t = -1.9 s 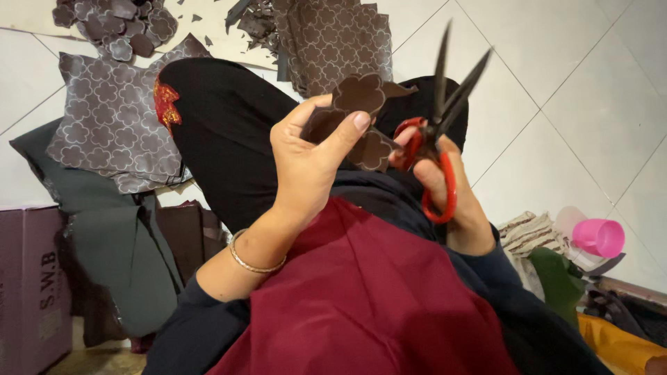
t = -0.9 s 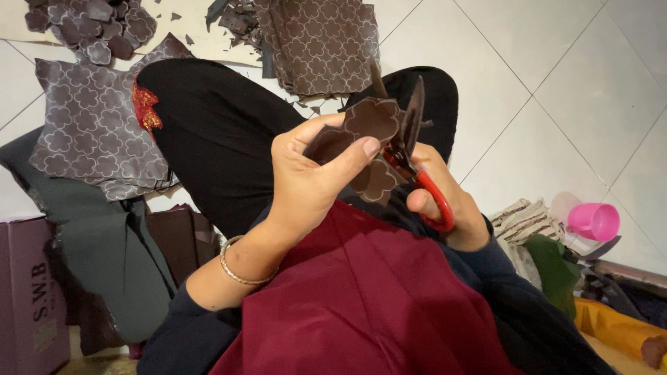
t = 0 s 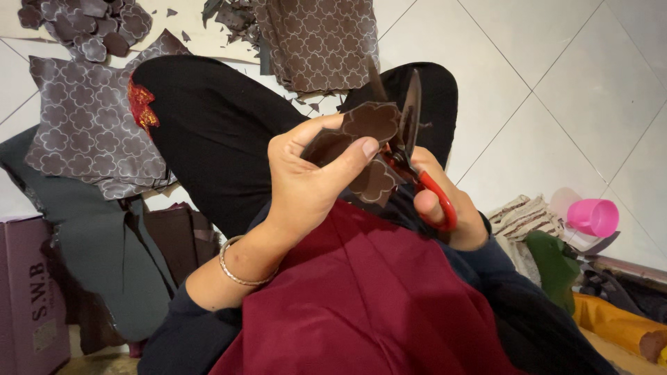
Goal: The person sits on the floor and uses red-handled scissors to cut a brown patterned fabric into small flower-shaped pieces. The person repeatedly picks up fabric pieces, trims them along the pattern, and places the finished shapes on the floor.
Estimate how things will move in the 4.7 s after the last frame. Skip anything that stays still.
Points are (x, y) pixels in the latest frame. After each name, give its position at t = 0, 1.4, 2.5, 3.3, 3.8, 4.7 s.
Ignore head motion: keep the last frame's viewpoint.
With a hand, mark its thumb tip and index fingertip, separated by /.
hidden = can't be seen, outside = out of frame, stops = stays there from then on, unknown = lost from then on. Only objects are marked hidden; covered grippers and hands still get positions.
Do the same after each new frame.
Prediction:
red-handled scissors: (406, 160) (406, 157) (408, 160) (436, 121) (446, 95) (408, 178)
brown flower-patterned fabric piece: (361, 141) (369, 144) (368, 145) (362, 139) (364, 111) (351, 92)
left hand: (370, 143)/(371, 123) (376, 145)/(374, 125) (372, 145)/(371, 125) (367, 140)/(368, 114) (355, 126)/(320, 73) (346, 124)/(335, 69)
right hand: (430, 198)/(386, 148) (422, 191)/(389, 157) (434, 191)/(392, 156) (450, 168)/(403, 141) (401, 119)/(392, 103) (393, 202)/(398, 186)

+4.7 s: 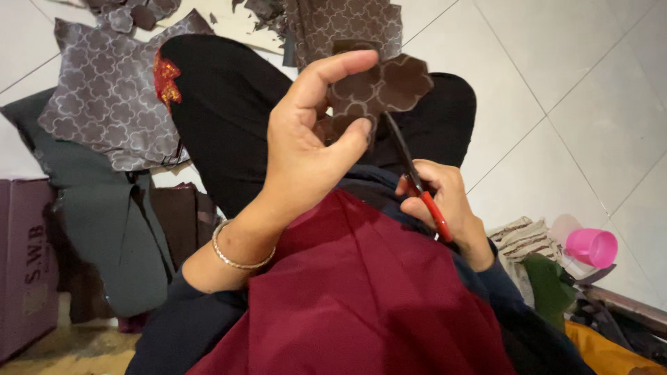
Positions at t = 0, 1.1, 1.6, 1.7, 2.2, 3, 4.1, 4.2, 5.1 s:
red-handled scissors: (417, 185) (420, 190) (420, 188) (421, 187) (420, 191) (423, 192) (442, 182) (443, 182) (455, 179)
brown flower-patterned fabric piece: (375, 92) (386, 107) (388, 105) (388, 104) (387, 104) (400, 106) (408, 113) (407, 113) (416, 126)
left hand: (365, 123)/(363, 66) (374, 140)/(379, 72) (380, 136)/(382, 74) (379, 136)/(380, 73) (378, 136)/(383, 64) (391, 139)/(391, 74) (381, 140)/(398, 73) (384, 140)/(398, 76) (395, 151)/(418, 94)
right hand: (400, 207)/(405, 192) (416, 222)/(422, 207) (414, 221)/(421, 206) (416, 221)/(420, 206) (422, 222)/(417, 208) (423, 221)/(414, 206) (435, 215)/(443, 193) (439, 214)/(445, 194) (456, 216)/(464, 193)

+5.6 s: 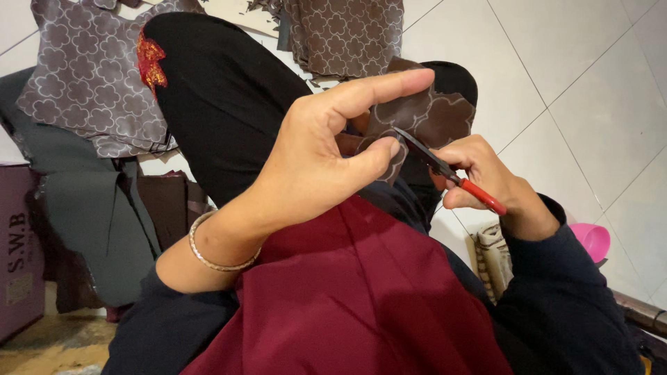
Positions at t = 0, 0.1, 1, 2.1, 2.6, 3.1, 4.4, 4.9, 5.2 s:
red-handled scissors: (448, 173) (448, 172) (453, 169) (435, 140) (392, 152) (397, 159) (406, 165) (418, 166) (422, 166)
brown flower-patterned fabric piece: (415, 117) (416, 116) (422, 117) (413, 74) (399, 80) (389, 87) (393, 99) (388, 103) (381, 105)
left hand: (386, 147)/(415, 84) (393, 145)/(422, 80) (396, 147)/(433, 80) (382, 54)/outside (394, 92)/(350, 80) (389, 85)/(355, 69) (391, 101)/(378, 96) (394, 103)/(390, 84) (388, 107)/(388, 88)
right hand: (450, 209)/(439, 182) (449, 209)/(438, 180) (455, 206)/(452, 183) (430, 170)/(424, 167) (386, 179)/(368, 175) (397, 190)/(383, 186) (409, 198)/(396, 196) (416, 200)/(415, 189) (422, 200)/(426, 187)

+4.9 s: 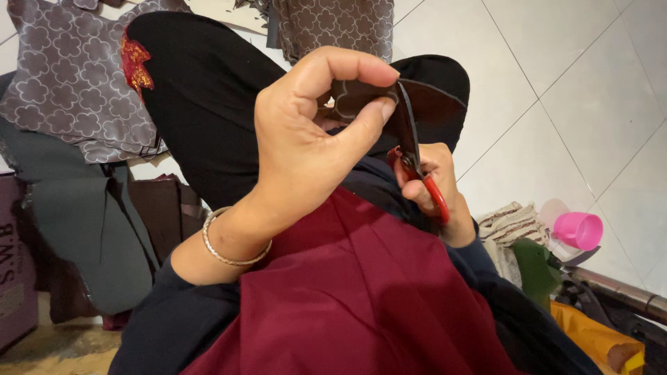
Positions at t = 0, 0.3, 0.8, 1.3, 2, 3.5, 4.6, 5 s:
red-handled scissors: (413, 161) (416, 161) (411, 160) (404, 159) (400, 160) (397, 156) (448, 116) (401, 141)
brown flower-patterned fabric piece: (380, 100) (374, 102) (373, 99) (374, 96) (370, 95) (363, 86) (376, 107) (367, 102)
left hand: (387, 100)/(382, 81) (381, 105)/(380, 85) (385, 106)/(389, 75) (389, 106)/(387, 32) (386, 107)/(376, 35) (383, 100)/(370, 25) (381, 112)/(383, 105) (375, 105)/(370, 95)
right hand: (411, 196)/(410, 185) (418, 196)/(421, 182) (421, 194)/(405, 181) (418, 196)/(395, 188) (413, 195)/(393, 193) (406, 187)/(393, 193) (402, 138)/(396, 128) (403, 182)/(373, 147)

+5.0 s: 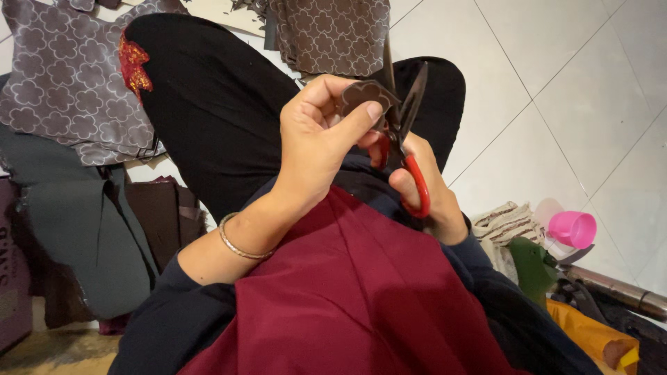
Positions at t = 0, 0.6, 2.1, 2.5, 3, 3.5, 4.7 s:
red-handled scissors: (400, 141) (398, 141) (403, 148) (403, 149) (402, 145) (403, 144) (406, 154)
brown flower-patterned fabric piece: (366, 102) (371, 107) (377, 112) (376, 111) (375, 108) (376, 111) (369, 106)
left hand: (374, 105)/(369, 95) (379, 112)/(376, 102) (384, 120)/(379, 105) (384, 118)/(380, 107) (383, 112)/(376, 102) (383, 114)/(375, 104) (379, 116)/(372, 96)
right hand: (403, 181)/(371, 148) (415, 185)/(373, 160) (439, 188)/(380, 144) (441, 185)/(379, 149) (434, 187)/(382, 146) (431, 186)/(378, 140) (432, 198)/(382, 165)

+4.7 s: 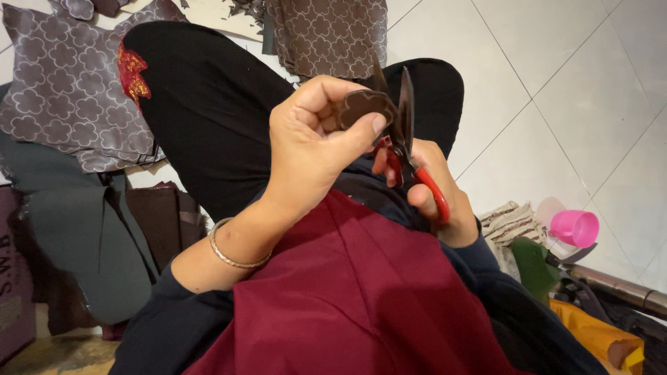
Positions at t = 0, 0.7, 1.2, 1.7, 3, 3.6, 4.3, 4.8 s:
red-handled scissors: (404, 156) (403, 158) (413, 139) (467, 115) (403, 156) (401, 164) stops
brown flower-patterned fabric piece: (367, 109) (367, 112) (368, 110) (381, 129) (365, 121) (346, 101) (342, 99) (340, 97)
left hand: (376, 120)/(369, 100) (377, 122)/(371, 101) (374, 120)/(367, 102) (389, 133)/(391, 105) (379, 127)/(357, 98) (360, 103)/(345, 72) (356, 99)/(336, 64) (355, 97)/(333, 62)
right hand: (431, 201)/(382, 168) (432, 196)/(391, 181) (425, 176)/(385, 157) (416, 134)/(412, 129) (424, 196)/(393, 177) (397, 194)/(388, 169) (398, 200)/(388, 184) (399, 201)/(387, 185)

